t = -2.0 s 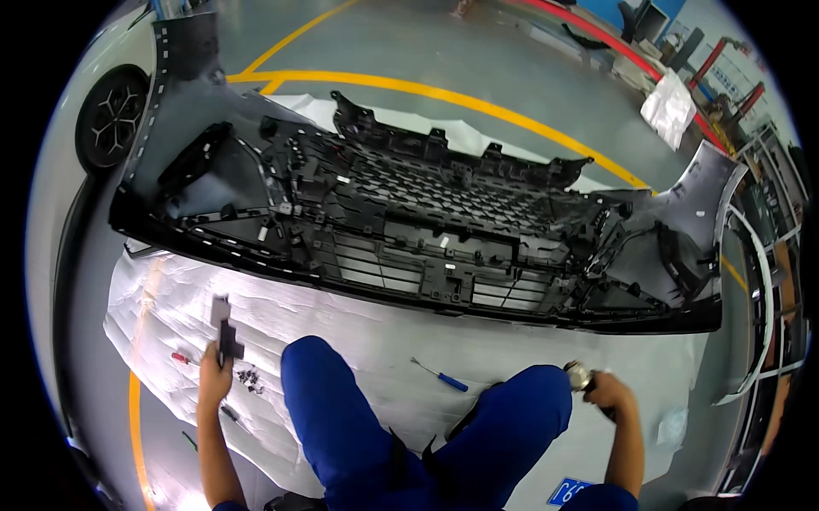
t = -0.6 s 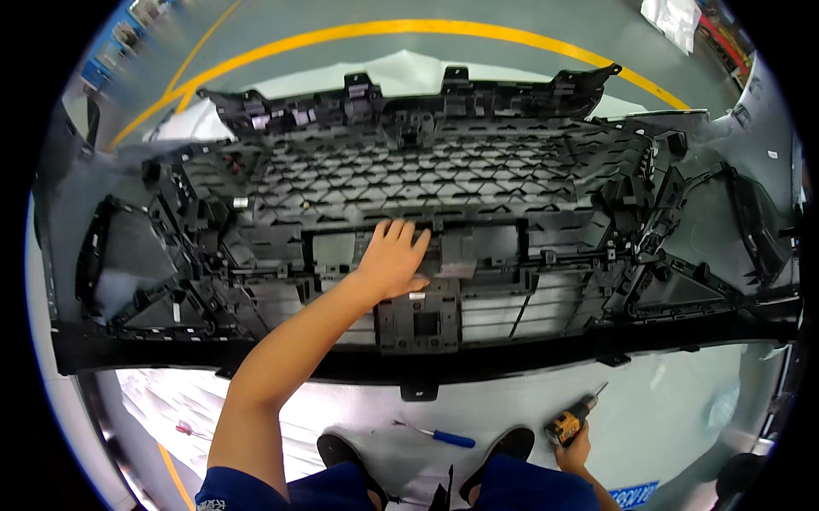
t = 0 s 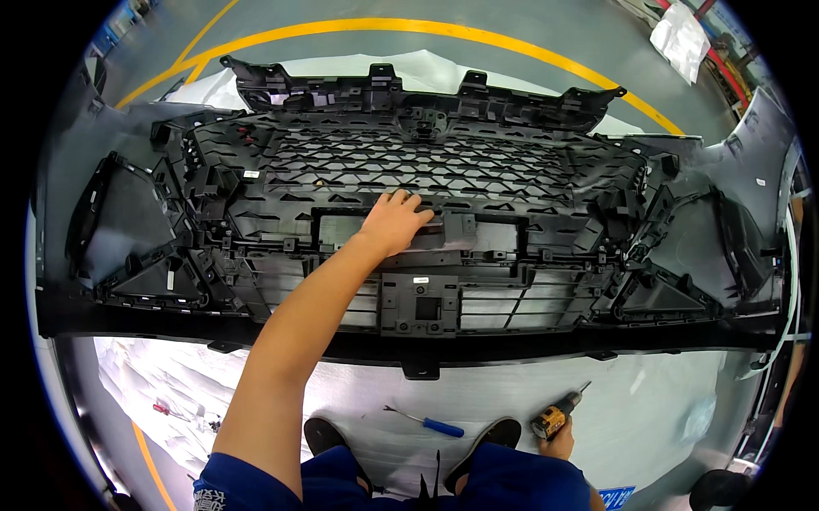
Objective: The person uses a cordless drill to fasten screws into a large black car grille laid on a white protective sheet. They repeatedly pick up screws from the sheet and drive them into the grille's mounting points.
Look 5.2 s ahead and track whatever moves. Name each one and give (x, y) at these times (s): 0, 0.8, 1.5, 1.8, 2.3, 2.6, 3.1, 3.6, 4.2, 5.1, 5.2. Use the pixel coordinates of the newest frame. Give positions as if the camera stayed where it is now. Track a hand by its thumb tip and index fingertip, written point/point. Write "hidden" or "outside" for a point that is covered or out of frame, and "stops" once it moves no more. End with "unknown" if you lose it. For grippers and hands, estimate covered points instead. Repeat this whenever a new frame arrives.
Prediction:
black plastic bracket: (424, 233) (408, 243) (439, 250) (434, 254) (436, 245) (446, 237) (434, 260) (444, 272) (435, 230) (424, 231) (425, 229)
left hand: (404, 232)/(427, 214) (408, 247)/(407, 247) (448, 271)/(446, 272) (416, 260)/(411, 227) (420, 277)/(421, 260) (409, 238)/(402, 239) (446, 282)/(442, 296) (433, 279)/(431, 255) (424, 253)/(424, 236) (422, 256)/(427, 241) (423, 256)/(430, 238)

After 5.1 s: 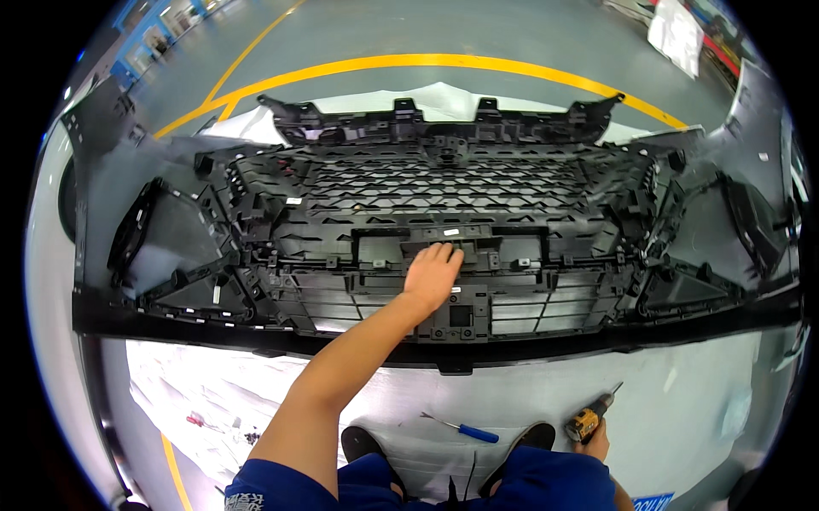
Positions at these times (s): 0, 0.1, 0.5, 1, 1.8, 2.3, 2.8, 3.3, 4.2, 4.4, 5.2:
handful of small black screws: hidden (254, 440) (254, 440) (254, 440) (254, 440) (254, 440) (254, 440) (258, 444) (254, 453) (243, 453) hidden
left hand: (452, 268)/(457, 254) (453, 268)/(459, 251) (462, 270)/(462, 246) (462, 269)/(462, 255) (458, 278)/(462, 255) (448, 305)/(451, 286) (307, 472)/(296, 470) (278, 436)/(273, 443) (253, 446)/(261, 451) (246, 445)/(253, 448) (270, 427)/(271, 435)
right hand: (579, 442)/(603, 417) (580, 440)/(606, 416) (583, 437)/(610, 414) (583, 439)/(608, 416) (580, 441)/(607, 419) (579, 408)/(598, 384) (525, 332)/(531, 301) (502, 321)/(504, 289) (471, 306)/(470, 278) (473, 301)/(473, 274) (545, 356)/(552, 330)

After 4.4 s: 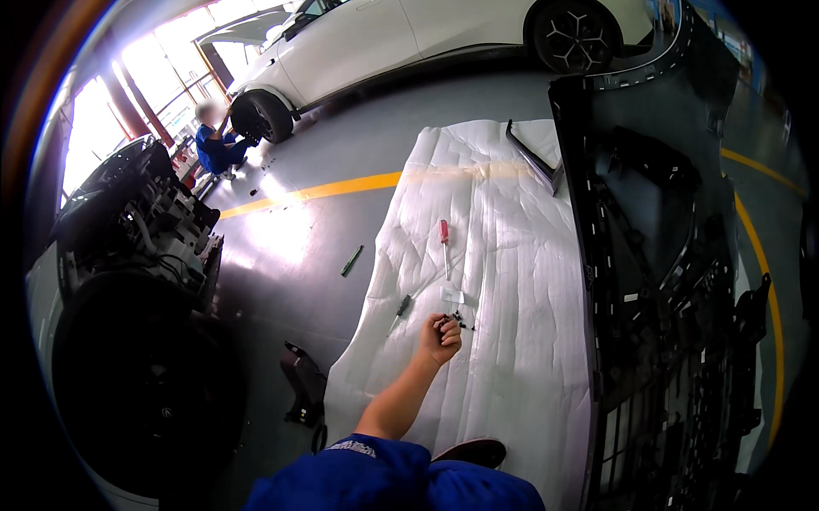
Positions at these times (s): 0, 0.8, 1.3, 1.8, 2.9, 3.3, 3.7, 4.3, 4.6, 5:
handful of small black screws: (443, 326) hidden hidden outside hidden hidden hidden hidden hidden hidden
left hand: (442, 316)/(441, 326) (478, 352)/(470, 354) (589, 498)/(576, 500) outside outside outside outside stops
right hand: outside/(630, 506) outside outside outside outside outside outside outside outside outside

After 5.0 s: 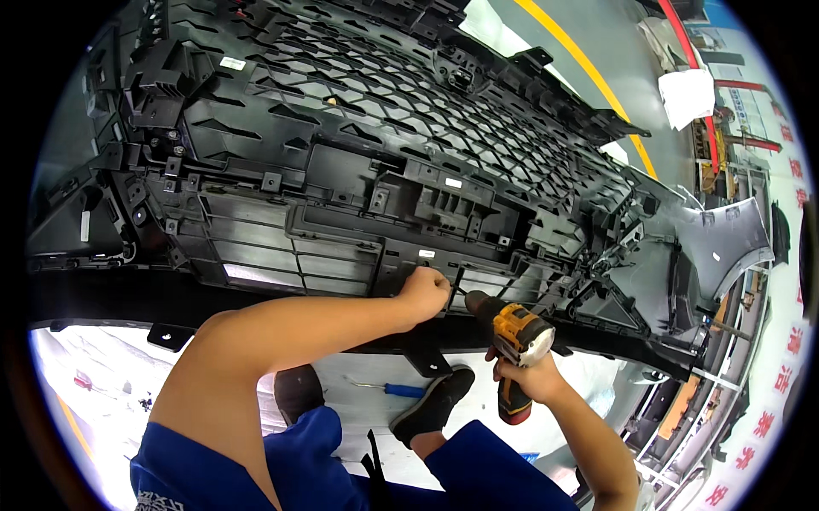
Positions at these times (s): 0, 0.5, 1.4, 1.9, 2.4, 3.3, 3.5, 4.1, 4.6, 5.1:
yellow and black cordless drill: (516, 332) (515, 327) (507, 323) (512, 322) (496, 353) (482, 365) (480, 364) (501, 353) (477, 336) (469, 324)
left hand: (449, 282)/(448, 291) (420, 279)/(429, 280) (398, 309)/(398, 318) (393, 304)/(399, 305) (385, 288)/(393, 288) (382, 279)/(388, 279) (380, 278)/(388, 279) (380, 268)/(387, 279) (397, 281)/(404, 287) (382, 277)/(394, 279)
right hand: (498, 372)/(494, 347) (498, 362)/(496, 339) (500, 359)/(495, 341) (521, 359)/(516, 334) (482, 394)/(472, 373) (474, 396)/(470, 384) (475, 398)/(463, 376) (474, 395)/(461, 360) (465, 374)/(452, 341) (458, 369)/(450, 342)

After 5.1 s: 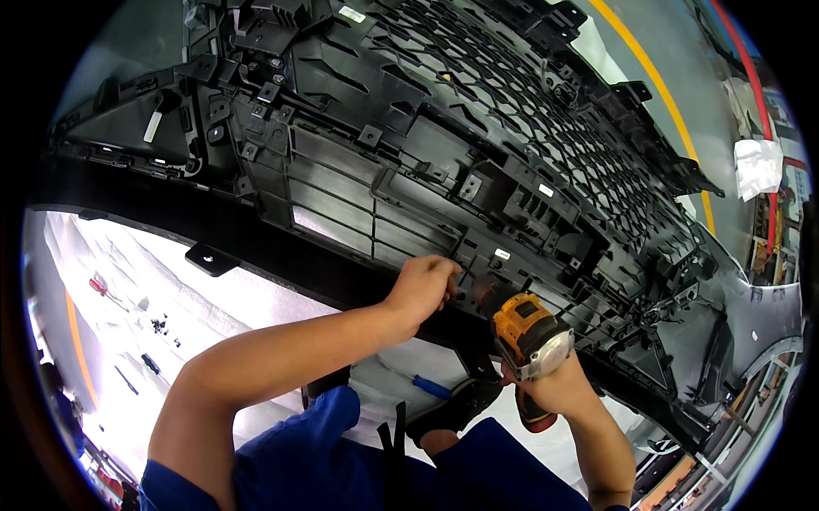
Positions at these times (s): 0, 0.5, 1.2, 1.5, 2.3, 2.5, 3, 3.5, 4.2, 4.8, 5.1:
yellow and black cordless drill: (529, 335) (524, 323) (524, 315) (557, 349) (570, 357) (569, 357) (572, 354) (561, 269) (562, 217) (547, 203) (546, 197)
handful of small black screws: hidden hidden hidden hidden (449, 260) (448, 262) (445, 264) (468, 218) hidden hidden hidden
left hand: (452, 267)/(462, 272) (454, 230)/(456, 235) (446, 250)/(450, 251) (444, 249)/(451, 252) (457, 235)/(460, 258) (460, 238)/(460, 262) (461, 234)/(459, 258) (472, 202)/(480, 205) (485, 208)/(495, 200) (480, 245)/(487, 251) (481, 250)/(478, 259)
right hand: (504, 378)/(504, 349) (500, 366)/(500, 338) (517, 369)/(516, 324) (531, 391)/(526, 355) (528, 401)/(523, 358) (529, 402)/(523, 358) (528, 398)/(521, 356) (534, 315)/(532, 268) (551, 268)/(536, 228) (537, 252)/(529, 228) (537, 248)/(529, 223)

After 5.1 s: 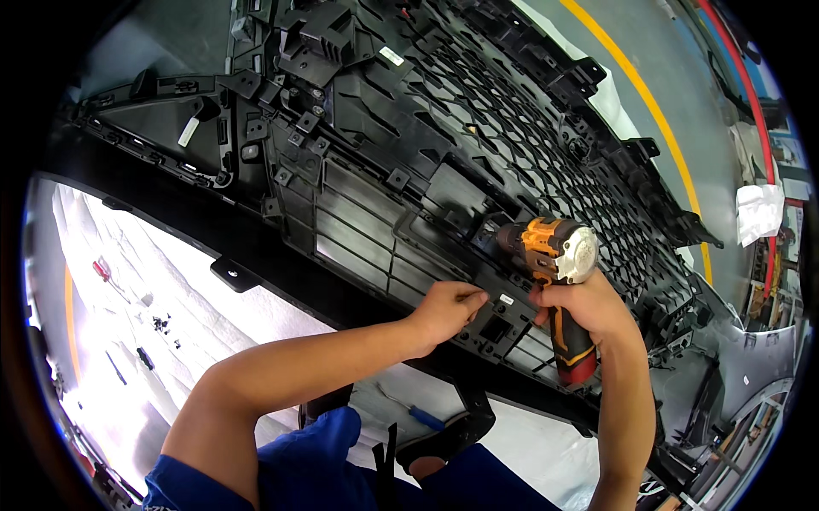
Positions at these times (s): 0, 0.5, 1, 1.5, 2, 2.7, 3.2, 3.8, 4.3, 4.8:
yellow and black cordless drill: (554, 253) (549, 253) (589, 306) (593, 377) (573, 404) (611, 350) (621, 324) (616, 322) (615, 319) (619, 332)
handful of small black screws: hidden hidden hidden (484, 296) (512, 317) hidden hidden hidden hidden hidden
left hand: (489, 296)/(485, 303) (486, 302)/(484, 307) (461, 265)/(464, 271) (498, 272)/(497, 284) (523, 297)/(522, 311) (552, 303)/(555, 297) (550, 321)/(552, 317) (520, 337)/(517, 348) (513, 343)/(511, 348) (520, 337)/(515, 340)
right hand: (542, 298)/(536, 275) (540, 299)/(533, 273) (561, 358)/(560, 306) (556, 414)/(561, 371) (552, 432)/(557, 403) (588, 381)/(591, 348) (606, 357)/(599, 335) (597, 353)/(596, 338) (598, 352)/(593, 333) (604, 370)/(602, 333)

